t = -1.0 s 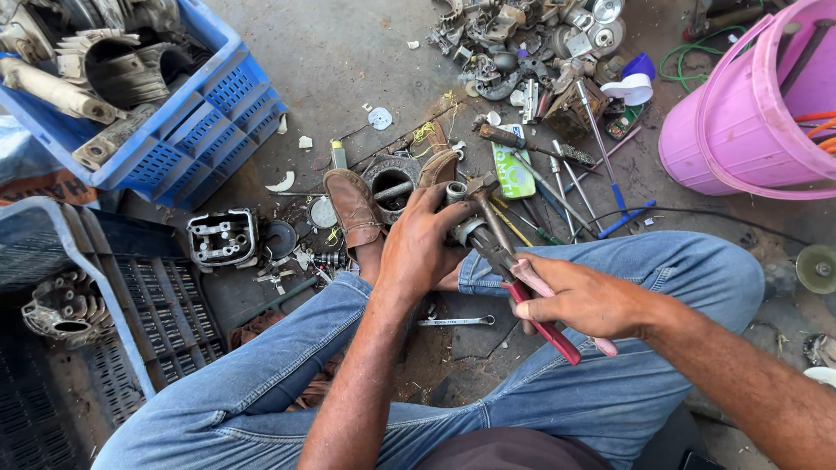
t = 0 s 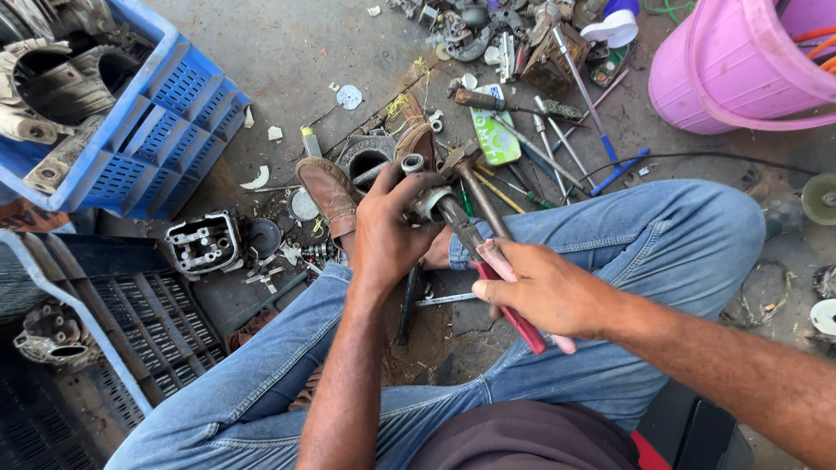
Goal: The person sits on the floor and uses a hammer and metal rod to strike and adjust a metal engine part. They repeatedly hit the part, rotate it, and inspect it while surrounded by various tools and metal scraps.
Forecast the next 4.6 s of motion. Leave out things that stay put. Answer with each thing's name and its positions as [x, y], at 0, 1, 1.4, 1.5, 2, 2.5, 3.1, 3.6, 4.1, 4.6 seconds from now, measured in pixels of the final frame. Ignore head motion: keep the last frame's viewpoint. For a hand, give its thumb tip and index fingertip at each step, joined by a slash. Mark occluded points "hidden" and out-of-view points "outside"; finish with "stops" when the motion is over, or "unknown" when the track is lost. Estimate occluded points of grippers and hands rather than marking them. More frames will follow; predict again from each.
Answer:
grey metal carburetor body: [426, 191] [360, 184] [359, 181] [360, 182] [384, 188] [390, 180] [391, 199] [407, 186] [423, 173] [477, 180]
pliers with red and pink handles: [496, 274] [512, 236] [538, 212] [553, 196] [554, 156] [563, 165] stops
grey rectangular magnet block with handle: hidden hidden hidden hidden hidden hidden hidden hidden outside [658, 188]
left hand: [443, 218]/[439, 175] [390, 202]/[364, 167] [393, 197]/[369, 165] [397, 201]/[374, 166] [424, 213]/[400, 168] [372, 203]/[377, 158] [384, 173]/[393, 147] [417, 159]/[402, 144] [387, 141]/[421, 149] [423, 163]/[482, 146]
right hand: [481, 287]/[485, 285] [503, 245]/[499, 243] [534, 218]/[522, 212] [545, 199]/[540, 195] [538, 167]/[555, 127] [530, 160]/[552, 128] outside [707, 329]/[738, 332] outside [706, 219]/[725, 208]

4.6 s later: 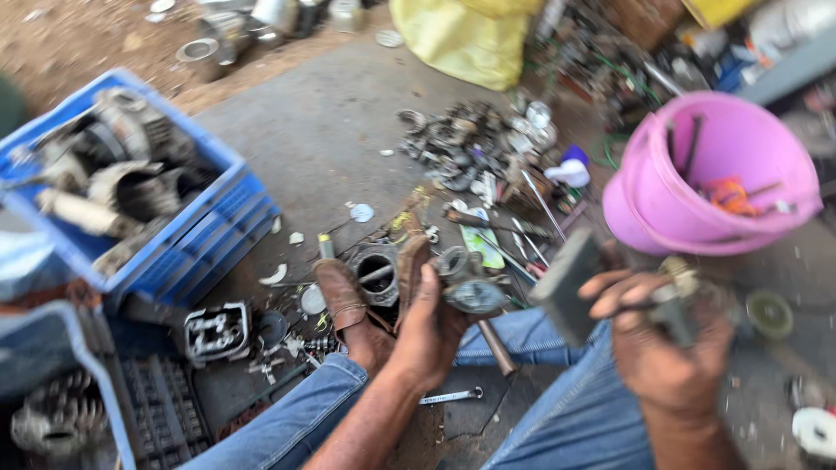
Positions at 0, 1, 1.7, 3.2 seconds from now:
grey metal carburetor body: [466, 283] hidden [479, 288] [473, 309]
grey rectangular magnet block with handle: [594, 290] [539, 276] [551, 285] [515, 286]
left hand: [425, 268]/[470, 258] [489, 364]/[500, 268] [456, 309]/[475, 273] [420, 269]/[471, 289]
right hand: [630, 313]/[639, 304] [550, 275]/[549, 255] [597, 285]/[595, 261] [537, 292]/[542, 270]

